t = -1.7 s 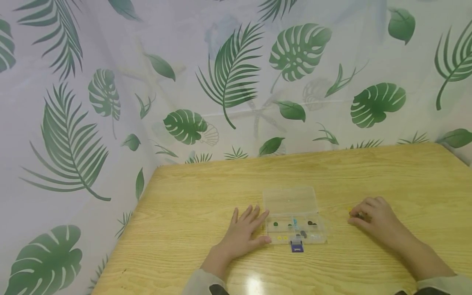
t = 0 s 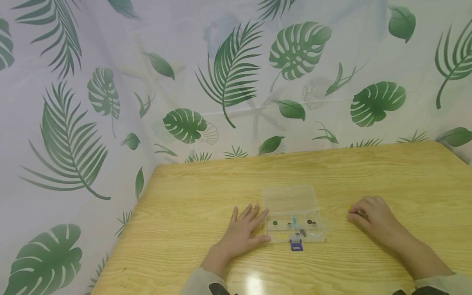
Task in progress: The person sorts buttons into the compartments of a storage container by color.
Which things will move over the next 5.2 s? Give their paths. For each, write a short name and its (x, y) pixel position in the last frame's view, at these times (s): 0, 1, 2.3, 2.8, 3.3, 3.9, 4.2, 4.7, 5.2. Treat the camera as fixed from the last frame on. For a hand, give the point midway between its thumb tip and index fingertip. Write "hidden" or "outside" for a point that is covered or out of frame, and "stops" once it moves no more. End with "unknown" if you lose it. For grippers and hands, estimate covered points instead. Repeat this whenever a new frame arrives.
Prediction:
yellow button: hidden (324, 212) (283, 224) (284, 234) stops
right hand: (345, 210) (326, 209) (286, 218) (286, 217) (298, 214) (317, 210) (326, 209) (343, 210) (353, 211)

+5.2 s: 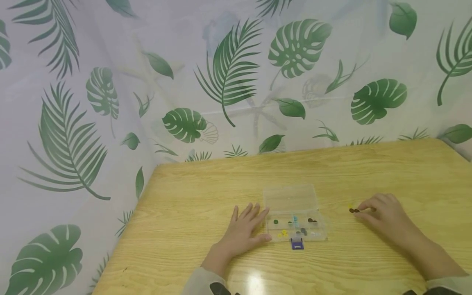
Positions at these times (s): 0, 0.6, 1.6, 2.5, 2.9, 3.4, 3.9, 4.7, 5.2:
gray button: hidden (356, 214) hidden hidden (324, 216) (308, 219) (302, 228) stops
right hand: (354, 209) (353, 213) (350, 211) (338, 213) (327, 211) (310, 214) (305, 217) (319, 211) (339, 207)

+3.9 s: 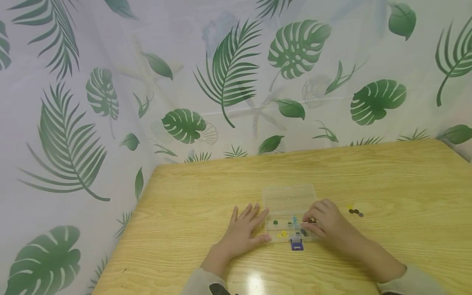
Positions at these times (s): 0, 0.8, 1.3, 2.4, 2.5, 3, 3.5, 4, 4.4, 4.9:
gray button: (361, 215) (361, 215) (361, 215) (361, 215) (361, 215) (360, 214) (360, 213) (359, 210) (354, 207) (335, 211)
right hand: (305, 218) (319, 212) (339, 208) (355, 205) (355, 206) (356, 209) (356, 208) (356, 204) (352, 205) (334, 207)

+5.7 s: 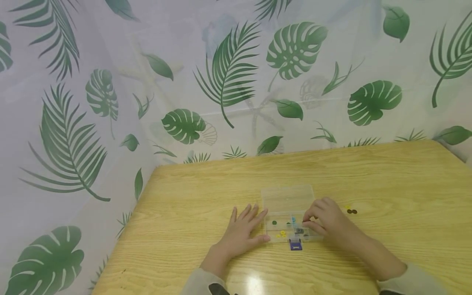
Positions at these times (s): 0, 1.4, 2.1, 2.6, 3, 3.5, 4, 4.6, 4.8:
dark brown button: (355, 211) hidden hidden hidden (354, 209) (353, 210) (352, 209) (351, 202) (350, 199)
right hand: (306, 217) (319, 205) (340, 202) (349, 201) (350, 204) (351, 205) (350, 204) (348, 200) (347, 198)

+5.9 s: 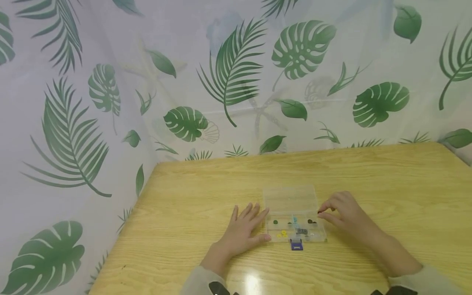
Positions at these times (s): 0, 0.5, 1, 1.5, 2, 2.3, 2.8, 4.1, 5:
dark brown button: (319, 213) (311, 213) (311, 221) stops
dark brown button: (351, 212) (351, 212) (351, 212) (351, 212) (351, 212) (351, 212) (351, 212) (349, 208) (347, 201)
right hand: (320, 209) (312, 210) (319, 207) (335, 200) (348, 197) (349, 200) (348, 206) (346, 204) (345, 200)

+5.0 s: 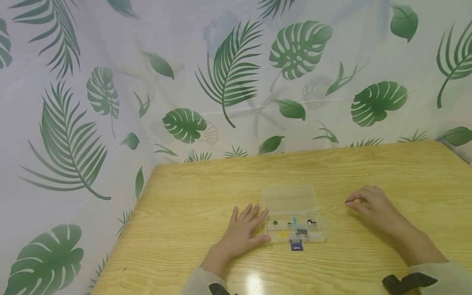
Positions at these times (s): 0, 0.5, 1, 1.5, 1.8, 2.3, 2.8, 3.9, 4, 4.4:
dark brown button: (346, 202) (333, 204) (319, 209) (315, 221) stops
right hand: (344, 200) (332, 202) (321, 206) (313, 207) (317, 205) (331, 197) (342, 193) (345, 201) stops

